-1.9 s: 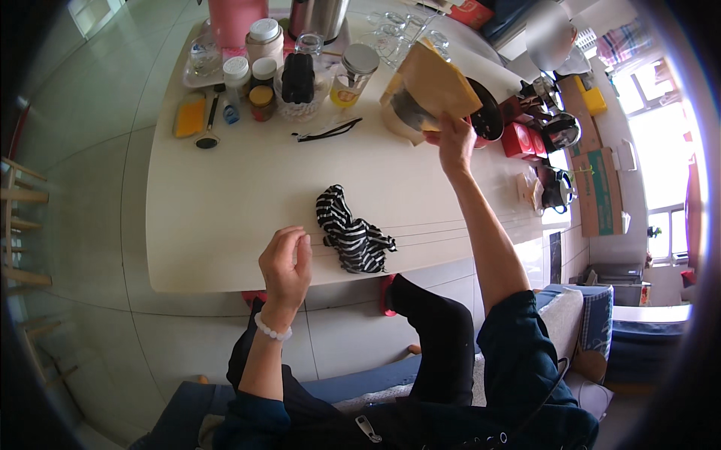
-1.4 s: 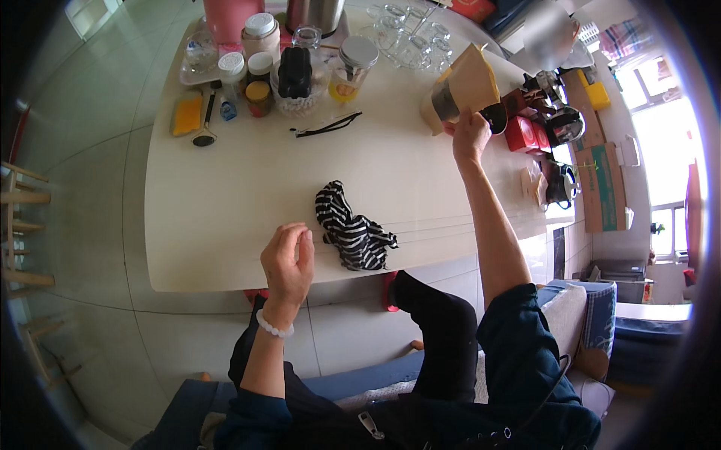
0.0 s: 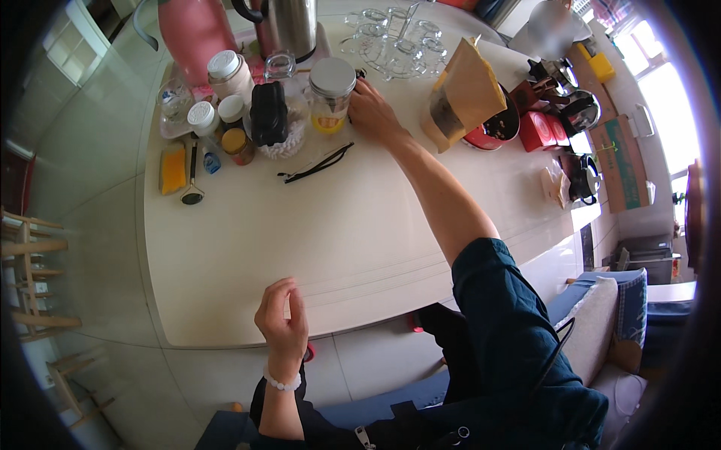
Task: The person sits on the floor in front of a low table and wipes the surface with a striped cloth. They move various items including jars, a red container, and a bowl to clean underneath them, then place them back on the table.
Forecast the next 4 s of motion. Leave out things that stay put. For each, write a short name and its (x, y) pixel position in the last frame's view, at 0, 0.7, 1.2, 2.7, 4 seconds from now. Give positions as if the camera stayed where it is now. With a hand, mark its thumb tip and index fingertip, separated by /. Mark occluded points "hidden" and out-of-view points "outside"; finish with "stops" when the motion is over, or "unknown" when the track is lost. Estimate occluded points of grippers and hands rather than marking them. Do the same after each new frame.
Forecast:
black and white striped cloth: (359, 79) (379, 102) (409, 196) (298, 275) (254, 262)
black eyeglasses: (317, 164) (317, 164) (317, 164) (317, 164) (422, 163)
left hand: (291, 290)/(292, 285) (290, 289)/(290, 287) (293, 288)/(291, 285) (209, 307)/(208, 287) (243, 289)/(236, 274)
right hand: (343, 103)/(336, 88) (375, 118)/(375, 102) (403, 220)/(407, 196) (314, 303)/(297, 288) (428, 174)/(435, 150)

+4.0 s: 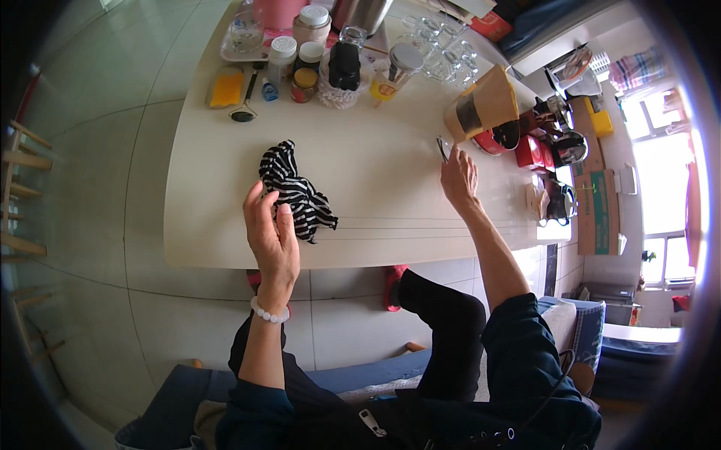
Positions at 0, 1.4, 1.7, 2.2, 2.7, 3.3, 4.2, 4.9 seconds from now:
black eyeglasses: (443, 148) (458, 180) stops
clear jar with yellow label and white lid: (397, 71) (447, 130) (466, 154) (473, 153) stops
clear container with black lid: (344, 74) (344, 74) (344, 74) (344, 74) (339, 72) (362, 109) (404, 155) (404, 155)
small red jar with yellow lid: (304, 84) (304, 84) (304, 84) (304, 84) (304, 84) (304, 84) (304, 84) (313, 97)
left hand: (283, 205)/(277, 192) (314, 228)/(307, 204) (315, 228)/(308, 204) (315, 228)/(305, 201) (317, 229)/(306, 202) (316, 228)/(305, 201) (310, 226)/(299, 203) (280, 220)/(256, 194)
right hand: (441, 161)/(452, 144) (454, 128)/(461, 99) (473, 155)/(483, 122) (382, 118)/(408, 63) (332, 93)/(362, 43) (360, 133)/(393, 83) (332, 106)/(351, 61) (304, 76)/(313, 45)

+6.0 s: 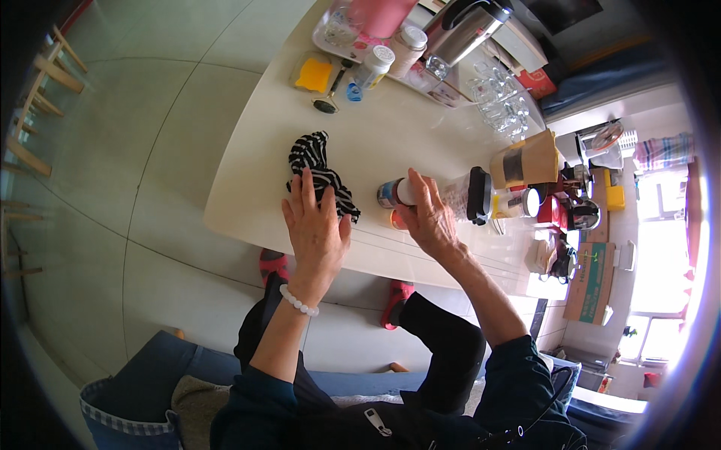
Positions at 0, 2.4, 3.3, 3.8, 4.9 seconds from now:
black and white striped cloth: (321, 175) (321, 175) (321, 175) (321, 175) (353, 90)
white plastic bottle: (374, 67) (374, 67) (369, 142) (282, 191) (277, 189)
left hand: (342, 218)/(330, 189) (341, 213)/(331, 186) (341, 208)/(326, 178) (315, 194)/(263, 169) (306, 200)/(261, 172)
right hand: (398, 207)/(412, 167) (435, 195)/(435, 169) (375, 145)/(372, 112) (318, 201)/(319, 150) (347, 95)/(349, 73)

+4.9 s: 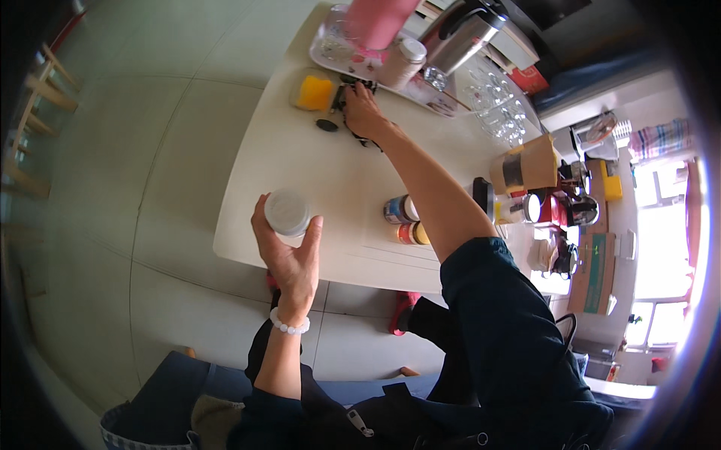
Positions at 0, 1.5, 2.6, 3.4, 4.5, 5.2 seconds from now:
black and white striped cloth: (351, 103) (444, 162) (366, 110) (282, 121) (354, 180) (349, 164)
white plastic bottle: (287, 214) (301, 210) (291, 209) (247, 222) (261, 210) (255, 211)
left hand: (316, 221)/(269, 197) (325, 221)/(283, 195) (316, 219)/(275, 196) (276, 218)/(234, 204) (280, 214)/(245, 198) (275, 220)/(231, 196)
right hand: (347, 109)/(347, 87) (441, 148)/(446, 147) (352, 116)/(357, 98) (267, 136)/(261, 113) (337, 185)/(343, 160) (297, 89)/(332, 80)

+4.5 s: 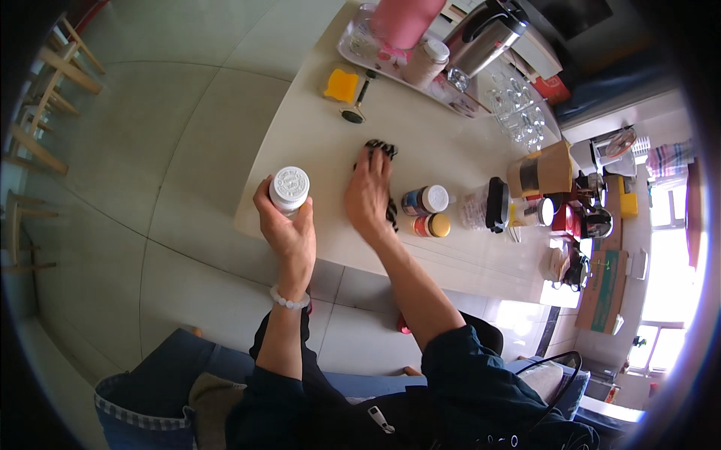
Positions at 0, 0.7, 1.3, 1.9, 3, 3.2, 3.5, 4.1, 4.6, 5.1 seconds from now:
black and white striped cloth: (381, 169) (378, 153) (378, 153) (378, 153) (337, 77) (327, 58) (320, 76) (388, 137) (383, 196) (358, 210)
white plastic bottle: (290, 189) (285, 191) (273, 192) (284, 191) (290, 197) (290, 198) (288, 197) (288, 186) stops
yellow scraper board: (341, 85) (340, 81) (314, 119) (316, 195) (329, 199) stops
dark jade face roller: (362, 96) (359, 101) (343, 119) (335, 171) (346, 190) stops
pale translucent scraper board: (333, 75) (332, 82) (314, 104) (310, 173) stops
left hand: (306, 197)/(274, 178) (301, 202)/(260, 175) (292, 197)/(258, 182) (301, 196)/(275, 179) (306, 201)/(277, 184) (307, 205)/(279, 186) (308, 202)/(278, 183) (304, 195)/(278, 175) (304, 192)/(283, 173) (303, 191)/(276, 170)
right hand: (363, 176)/(370, 152) (331, 81)/(364, 76) (313, 129)/(330, 106) (311, 203)/(337, 166) (316, 85)/(323, 64) (315, 67)/(319, 51) (301, 84)/(301, 64) (369, 139)/(385, 116) (374, 206)/(379, 182) (361, 220)/(365, 216)

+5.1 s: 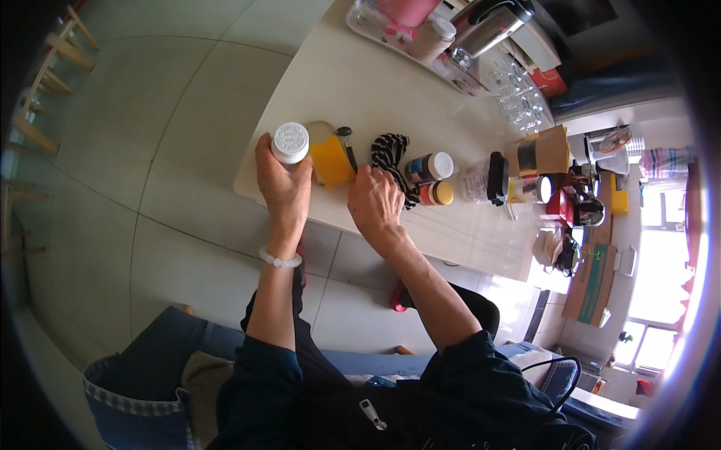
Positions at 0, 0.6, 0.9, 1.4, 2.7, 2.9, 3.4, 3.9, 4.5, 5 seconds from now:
white plastic bottle: (290, 144) (290, 145) (290, 146) (297, 149) (300, 154) (300, 154) (300, 154) (300, 154) (300, 153) (333, 151)
yellow scraper board: (331, 161) (327, 152) (324, 153) (345, 90) (339, 55) (339, 55) (343, 59) (349, 59) stops
dark jade face roller: (350, 155) (323, 149) (323, 142) (348, 84) (352, 56) (352, 56) (356, 55) (365, 59) (363, 65) (363, 65)
pale translucent scraper board: (319, 134) (320, 133) (323, 133) (338, 83) (337, 49) stops
left hand: (304, 154)/(276, 133) (303, 156)/(282, 137) (303, 158)/(282, 138) (309, 161)/(282, 139) (308, 165)/(285, 144) (308, 166)/(285, 144) (306, 166)/(286, 144) (312, 167)/(287, 145) (310, 164)/(287, 142) (342, 169)/(319, 135)
right hand: (360, 186)/(364, 182) (329, 173)/(337, 168) (320, 174)/(334, 145) (334, 112)/(354, 84) (321, 79)/(350, 54) (328, 81)/(350, 55) (343, 79)/(353, 59) (344, 81)/(361, 59) (343, 91)/(371, 67) (322, 162)/(330, 113)

